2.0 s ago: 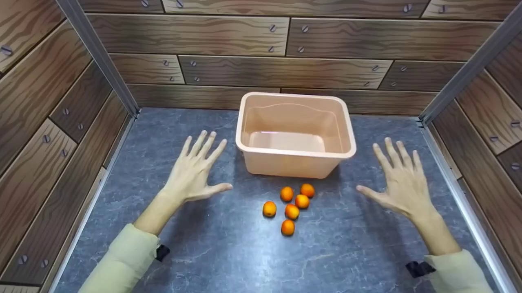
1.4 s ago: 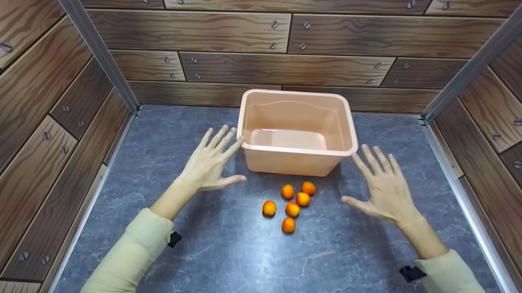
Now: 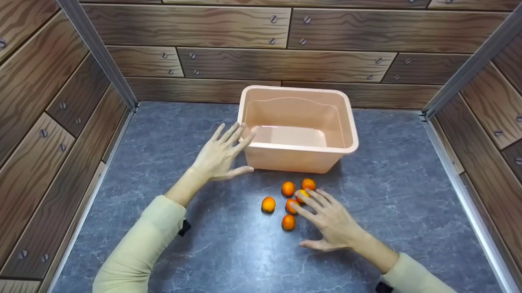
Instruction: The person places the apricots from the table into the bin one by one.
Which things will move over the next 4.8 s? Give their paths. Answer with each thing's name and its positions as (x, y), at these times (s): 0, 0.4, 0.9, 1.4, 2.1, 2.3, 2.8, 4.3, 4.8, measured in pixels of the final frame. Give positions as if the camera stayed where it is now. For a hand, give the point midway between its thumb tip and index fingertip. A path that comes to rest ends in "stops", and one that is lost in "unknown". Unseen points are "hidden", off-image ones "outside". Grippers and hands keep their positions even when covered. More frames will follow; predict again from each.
small orange apricot: (289, 222) (289, 222) (289, 222) (287, 223) (289, 221) (290, 218) (292, 207) (304, 154) (307, 134)
right hand: (302, 226) (296, 229) (293, 229) (292, 224) (295, 223) (296, 220) (297, 209) (309, 158) (312, 138)

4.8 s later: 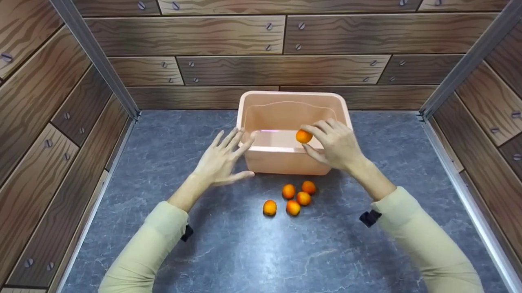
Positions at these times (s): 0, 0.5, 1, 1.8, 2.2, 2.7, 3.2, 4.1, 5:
small orange apricot: (304, 136) (304, 129) (303, 128) (286, 146) stops
right hand: (310, 140) (310, 134) (309, 133) (306, 136) (303, 142) (299, 158) (290, 184) (281, 211) (274, 217)

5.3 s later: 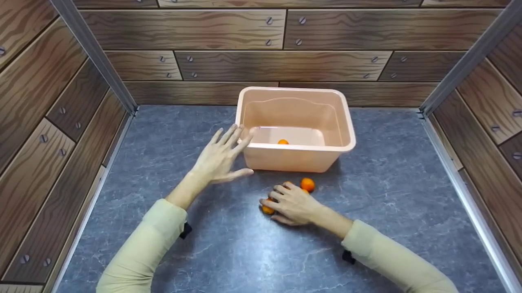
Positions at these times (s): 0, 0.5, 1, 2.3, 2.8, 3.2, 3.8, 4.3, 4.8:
small orange apricot: (268, 207) (270, 208) (270, 207) (273, 201) (276, 198) (278, 193) (286, 180) (291, 166) (297, 150)
right hand: (273, 212) (274, 212) (275, 211) (277, 206) (278, 203) (281, 197) (288, 183) (293, 170) (299, 153)

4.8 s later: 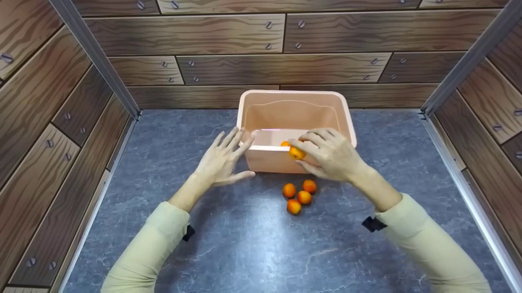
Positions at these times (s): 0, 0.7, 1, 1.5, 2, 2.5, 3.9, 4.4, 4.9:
small orange apricot: (298, 151) (301, 137) (303, 134) (302, 132) (300, 132) hidden hidden hidden hidden
right hand: (300, 155) (302, 142) (305, 140) (304, 138) (303, 138) (303, 137) (302, 172) (299, 188) (298, 202)

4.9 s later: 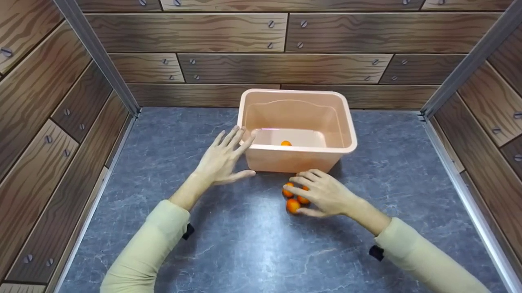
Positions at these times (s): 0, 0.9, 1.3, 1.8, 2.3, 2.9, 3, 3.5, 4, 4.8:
small orange apricot: (294, 206) (294, 206) (293, 207) (293, 206) (293, 207) (295, 204) (295, 203) (296, 195) (297, 183) (296, 171)
right hand: (297, 202) (295, 212) (295, 211) (296, 211) (297, 212) (298, 208) (298, 207) (299, 199) (299, 187) (299, 176)

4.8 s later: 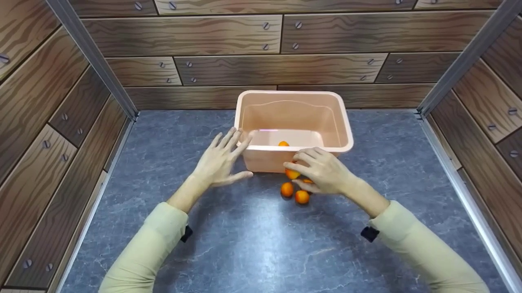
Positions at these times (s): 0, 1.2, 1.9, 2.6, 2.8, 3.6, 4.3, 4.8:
small orange apricot: (293, 171) (292, 149) (293, 139) (298, 132) (299, 131) (301, 130) hidden hidden
right hand: (296, 176) (295, 155) (296, 144) (301, 137) (302, 136) (304, 136) (303, 136) (302, 141)

